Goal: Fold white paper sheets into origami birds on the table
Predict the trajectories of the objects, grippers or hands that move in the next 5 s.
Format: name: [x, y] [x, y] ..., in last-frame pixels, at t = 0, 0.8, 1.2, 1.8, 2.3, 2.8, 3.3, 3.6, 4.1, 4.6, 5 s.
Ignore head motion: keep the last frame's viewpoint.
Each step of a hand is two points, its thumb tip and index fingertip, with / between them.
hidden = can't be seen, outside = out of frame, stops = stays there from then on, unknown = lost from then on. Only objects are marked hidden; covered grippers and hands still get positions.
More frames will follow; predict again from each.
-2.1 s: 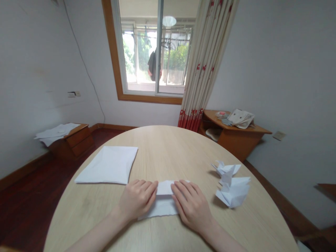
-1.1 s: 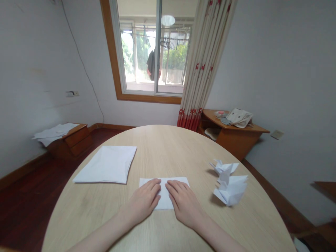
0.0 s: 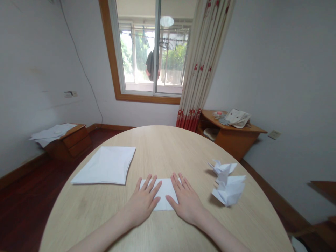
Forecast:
white square paper sheet: [164, 194] [163, 193] [164, 193] [163, 187] [161, 190] [163, 191] [163, 195] [164, 195] stops
left hand: [158, 196]/[163, 183] [156, 213]/[162, 184] [156, 208]/[161, 190] [149, 184]/[153, 180] [145, 180]/[151, 175] [144, 178]/[148, 172] [138, 188]/[146, 168] [145, 191]/[149, 169] [149, 191]/[152, 167] [147, 190]/[151, 164] [147, 187]/[148, 163]
right hand: [166, 195]/[170, 177] [166, 195]/[173, 176] [168, 193]/[168, 177] [174, 188]/[176, 171] [177, 184]/[177, 167] [179, 183]/[177, 169] [181, 184]/[180, 170] [182, 185]/[180, 168] [183, 185]/[181, 166] [184, 181]/[177, 168] [184, 183]/[176, 172]

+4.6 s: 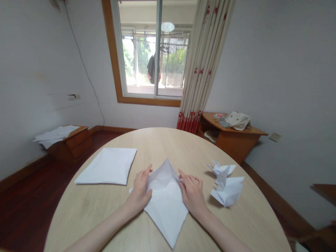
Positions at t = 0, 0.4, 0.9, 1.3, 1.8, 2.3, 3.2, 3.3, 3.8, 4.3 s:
white square paper sheet: [166, 196] [165, 197] [165, 198] [165, 203] [165, 207] [164, 209] [165, 203] stops
left hand: [148, 190]/[152, 165] [147, 188]/[149, 164] [147, 188]/[152, 165] [150, 188]/[154, 166] [151, 184]/[159, 185] [156, 191]/[161, 190] [159, 197]/[157, 182] stops
right hand: [184, 182]/[177, 169] [184, 183]/[176, 173] [181, 185]/[177, 168] [178, 190]/[171, 177] [181, 193]/[169, 194] [170, 195]/[165, 195] [169, 196]/[167, 181] [169, 196]/[168, 179] [167, 199]/[171, 177] [168, 196]/[171, 179]

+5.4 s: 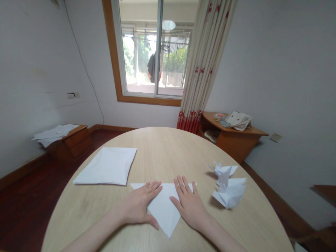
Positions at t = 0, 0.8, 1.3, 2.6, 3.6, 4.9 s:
left hand: [161, 230]/[163, 187] [158, 224]/[162, 187] [157, 220]/[161, 185] [158, 207]/[161, 183] [149, 186]/[154, 166] [153, 193]/[160, 188]
right hand: [169, 196]/[173, 180] [174, 193]/[169, 179] [169, 239]/[161, 191] [172, 220]/[163, 192] [175, 193]/[168, 177] [171, 200]/[164, 189]

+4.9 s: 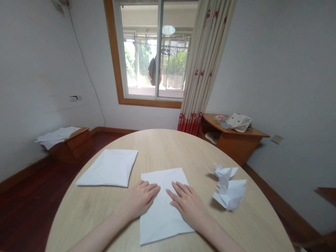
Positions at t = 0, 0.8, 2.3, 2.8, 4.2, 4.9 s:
white square paper sheet: [163, 203] [165, 202] [166, 203] [167, 203] [166, 210] [165, 204]
left hand: [154, 195]/[161, 190] [157, 195]/[154, 198] [153, 193]/[153, 169] [150, 188]/[155, 171] [159, 194]/[162, 198] [159, 199]/[163, 186]
right hand: [172, 202]/[165, 191] [177, 191]/[177, 176] [178, 193]/[186, 167] [182, 188]/[183, 169] [172, 198]/[167, 195] [170, 201]/[164, 187]

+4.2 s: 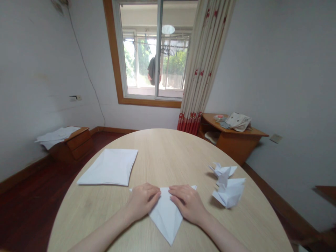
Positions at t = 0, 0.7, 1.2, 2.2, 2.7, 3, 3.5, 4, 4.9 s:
white square paper sheet: [166, 208] [165, 203] [165, 203] [159, 213] [150, 219] [149, 217] stops
left hand: [160, 193]/[162, 197] [160, 197]/[163, 185] [158, 197]/[163, 185] [158, 192]/[157, 192] [156, 190]/[156, 196] [155, 188]/[155, 195] [154, 187]/[155, 195] [154, 186]/[153, 195] [157, 189]/[155, 197]
right hand: [172, 196]/[167, 194] [170, 199]/[164, 185] [170, 199]/[166, 185] [177, 186]/[177, 193] [173, 190]/[173, 195] [174, 188]/[175, 195] [178, 183]/[177, 191] [176, 188]/[176, 187] [176, 188]/[177, 192]

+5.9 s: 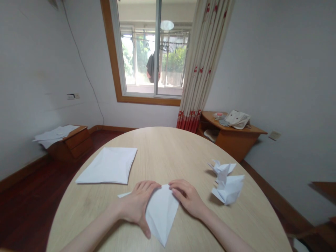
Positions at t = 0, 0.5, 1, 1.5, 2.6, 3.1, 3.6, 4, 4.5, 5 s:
white square paper sheet: [160, 208] [161, 207] [161, 204] [164, 189] [165, 177] [162, 176] [162, 174] [162, 172] [165, 174] [166, 174]
left hand: [152, 236]/[163, 190] [159, 216]/[162, 186] [154, 186]/[156, 176] [152, 189]/[158, 178] [159, 190]/[159, 182] [158, 194]/[158, 181] [153, 187]/[158, 185] [161, 199]/[161, 191] [157, 188]/[159, 187] [156, 185]/[156, 186]
right hand: [173, 189]/[168, 189] [171, 201]/[164, 189] [178, 186]/[171, 185] [186, 177]/[183, 171] [177, 187]/[170, 182] [177, 193]/[166, 190] [171, 200]/[165, 188] [171, 196]/[167, 193] [173, 190]/[173, 191] [181, 180]/[184, 187]

